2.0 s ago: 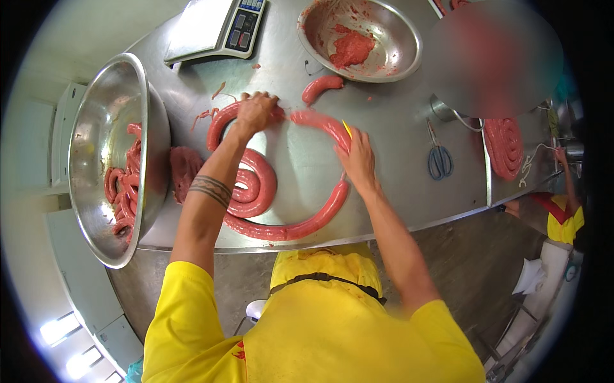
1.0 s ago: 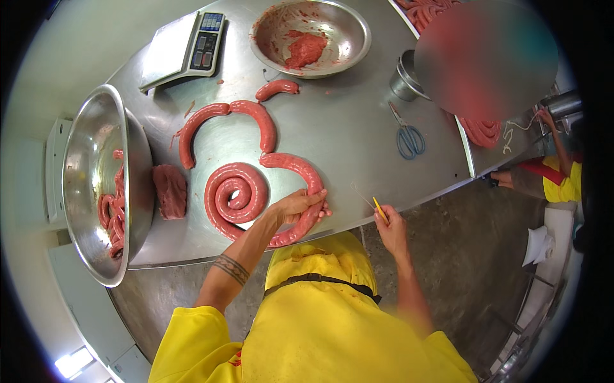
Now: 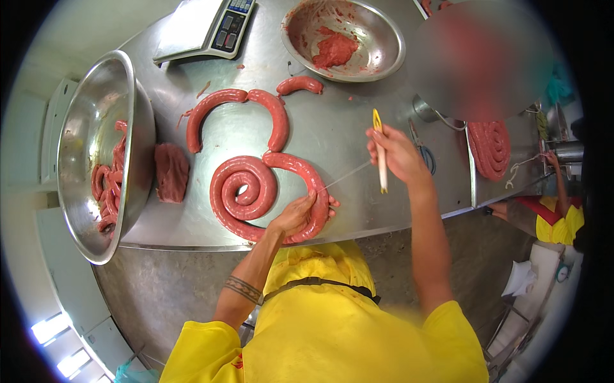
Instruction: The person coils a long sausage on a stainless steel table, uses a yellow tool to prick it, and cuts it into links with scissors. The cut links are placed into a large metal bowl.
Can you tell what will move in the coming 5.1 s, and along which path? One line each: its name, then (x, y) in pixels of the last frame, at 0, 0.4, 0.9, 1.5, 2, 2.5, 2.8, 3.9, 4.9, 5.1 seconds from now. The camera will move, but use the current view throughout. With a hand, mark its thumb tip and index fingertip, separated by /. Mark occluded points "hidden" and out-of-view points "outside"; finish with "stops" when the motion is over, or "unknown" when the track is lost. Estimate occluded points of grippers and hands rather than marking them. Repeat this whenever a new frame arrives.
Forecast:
yellow needle tool with twine: (380, 151) (393, 255) (385, 265) (391, 240) (315, 109) (384, 247) (313, 176) (435, 237) (393, 265) (315, 197)
left hand: (314, 190)/(329, 201) (317, 190)/(321, 202) (300, 192)/(308, 193) (293, 187)/(298, 191) (302, 199)/(314, 210) (301, 195)/(308, 196) (294, 196)/(292, 193) (295, 212)/(299, 216) (289, 201)/(293, 205) (293, 213)/(291, 210)
right hand: (373, 132)/(367, 135) (389, 245)/(381, 239) (376, 255)/(373, 252) (389, 245)/(388, 244) (317, 114)/(317, 111) (379, 235)/(377, 228) (301, 184)/(300, 178) (440, 219)/(432, 227) (389, 250)/(386, 246) (304, 204)/(298, 189)

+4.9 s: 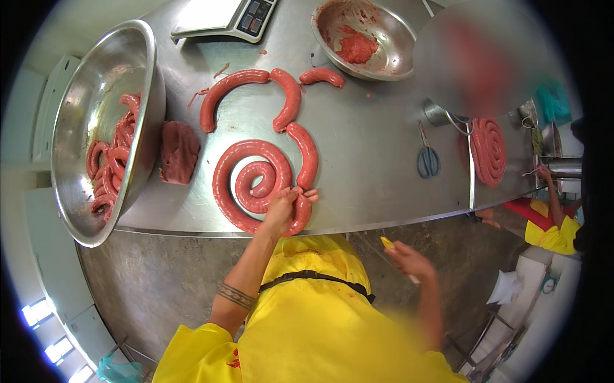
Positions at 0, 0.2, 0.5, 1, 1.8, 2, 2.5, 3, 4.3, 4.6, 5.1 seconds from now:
long coiled sausage: (275, 158) (272, 155) (272, 155) (277, 157) (277, 157) (275, 156) (270, 152) (300, 150) (263, 138) (266, 138) (260, 140)
yellow needle tool with twine: (399, 259) (332, 186) (340, 191) (380, 246) (484, 197) (440, 211) (316, 173) (333, 199) (247, 231) (218, 160) (236, 98)
left hand: (302, 190)/(306, 194) (306, 201)/(305, 198) (310, 194)/(313, 201) (305, 191)/(306, 192) (311, 209)/(311, 207) (300, 202)/(298, 203) (230, 173)/(207, 166) (293, 107)/(288, 96) (236, 190)/(243, 184) (228, 193)/(247, 183) (237, 192)/(250, 195)
right hand: (396, 244)/(392, 240) (320, 192)/(315, 177) (331, 200)/(331, 191) (375, 230)/(373, 225) (497, 183)/(490, 191) (448, 195)/(441, 200) (314, 176)/(314, 167) (319, 213)/(335, 193) (243, 235)/(244, 235) (217, 171)/(216, 169) (229, 102)/(228, 100)

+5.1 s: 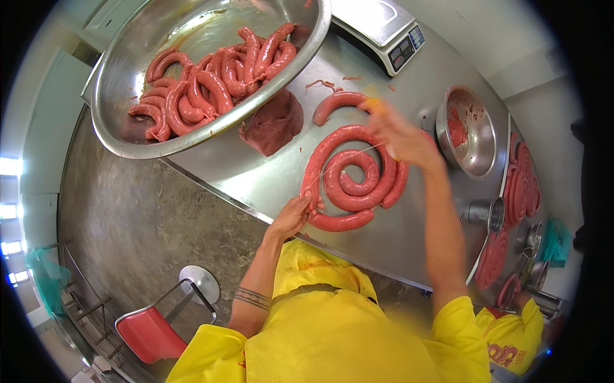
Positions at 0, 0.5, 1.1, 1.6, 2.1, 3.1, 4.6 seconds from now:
yellow needle tool with twine: (381, 123) (461, 163) (418, 73) (398, 233) (283, 206) (331, 167) (417, 148)
left hand: (309, 191)/(318, 200) (314, 194)/(329, 203) (328, 209)/(327, 216) (298, 191)/(306, 194) (297, 202)/(302, 195) (295, 195)/(297, 189) (321, 195)/(323, 196)
right hand: (376, 122)/(370, 117) (471, 149)/(458, 138) (422, 50)/(412, 46) (391, 215)/(388, 212) (290, 210)/(279, 199) (332, 179)/(327, 166) (393, 144)/(389, 147)

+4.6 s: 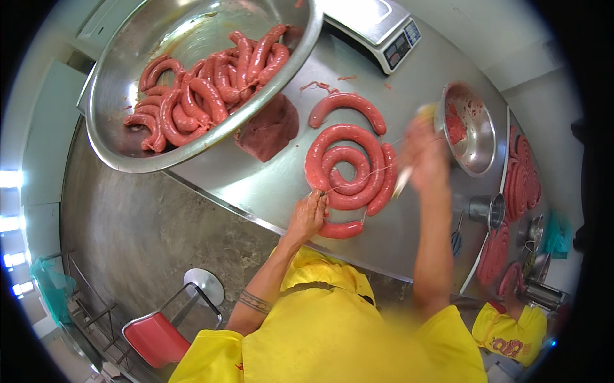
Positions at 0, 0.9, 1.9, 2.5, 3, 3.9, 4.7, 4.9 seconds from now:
long coiled sausage: (349, 158) (361, 164) (412, 202) (412, 202) (396, 199) (388, 197) (385, 192) (392, 198)
yellow needle tool with twine: (414, 151) (417, 210) stops
blue-handled scissors: (457, 237) (457, 237) (460, 241) (453, 236) (377, 274) (386, 270) (452, 251) (452, 251)
left hand: (319, 199)/(322, 200) (324, 213)/(326, 203) (437, 209)/(438, 203) (351, 197)/(352, 188) (332, 224)/(326, 222) (339, 223)/(347, 212) (324, 234)/(335, 228) (334, 240)/(336, 230)
right hand: (390, 147)/(386, 150) (344, 239)/(350, 220) (436, 236)/(442, 233) (447, 239)/(456, 242) (347, 283)/(369, 270) (361, 272)/(384, 266) (420, 244)/(434, 238) (354, 247)/(367, 232)

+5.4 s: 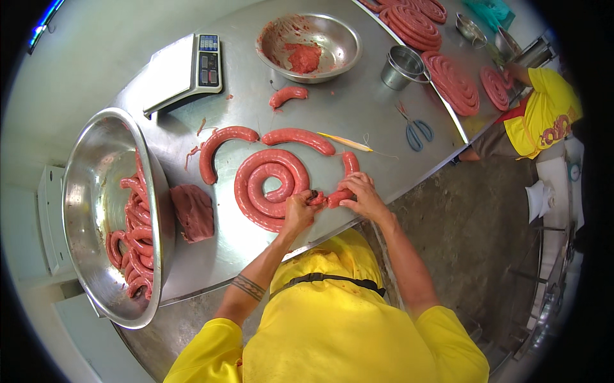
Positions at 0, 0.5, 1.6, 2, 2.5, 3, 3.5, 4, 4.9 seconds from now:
long coiled sausage: (284, 172) (287, 166) (332, 130) (311, 153) (297, 159) (313, 152) (351, 109) (351, 109) (299, 167)
yellow needle tool with twine: (346, 142) (346, 142) (346, 142) (346, 142) (346, 142) (346, 142) (346, 142) (345, 133) (343, 119)
left hand: (323, 202)/(319, 202) (321, 183)/(319, 178) (327, 187)/(326, 168) (330, 197)/(326, 193) (331, 196)/(327, 188) (305, 152)/(303, 149) (334, 51)/(334, 51) (397, 64)/(395, 64) (271, 205)/(279, 206)
right hand: (342, 205)/(342, 188) (344, 193)/(344, 178) (355, 184)/(348, 171) (350, 193)/(341, 179) (349, 191)/(341, 178) (346, 191)/(340, 178) (361, 168)/(355, 162) (386, 163)/(382, 162) (354, 128)/(350, 120)

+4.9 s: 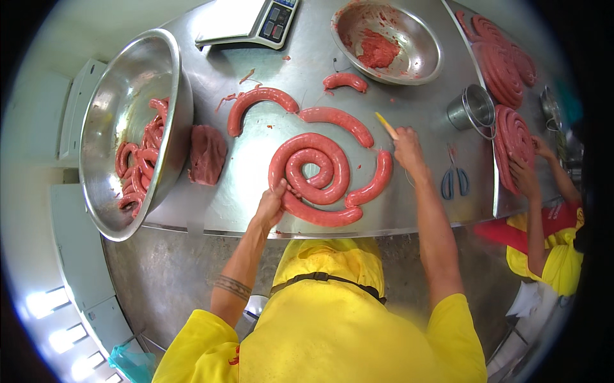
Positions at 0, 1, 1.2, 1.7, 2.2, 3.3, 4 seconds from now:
long coiled sausage: (321, 161) (282, 174) (290, 170) (300, 167) (278, 174) (284, 164) (281, 155)
yellow needle tool with twine: (390, 130) (324, 135) (416, 175) (274, 257) (310, 157) (256, 182) (327, 150)
left hand: (281, 180)/(289, 184) (264, 194)/(289, 197) (269, 187)/(290, 187) (275, 194)/(284, 199) (282, 200)/(284, 200) (258, 200)/(257, 193) (286, 183)/(291, 187)
right hand: (397, 143)/(397, 134) (326, 128)/(325, 130) (425, 165)/(422, 163) (289, 260)/(288, 256) (317, 164)/(319, 170) (258, 190)/(251, 183) (382, 128)/(367, 130)

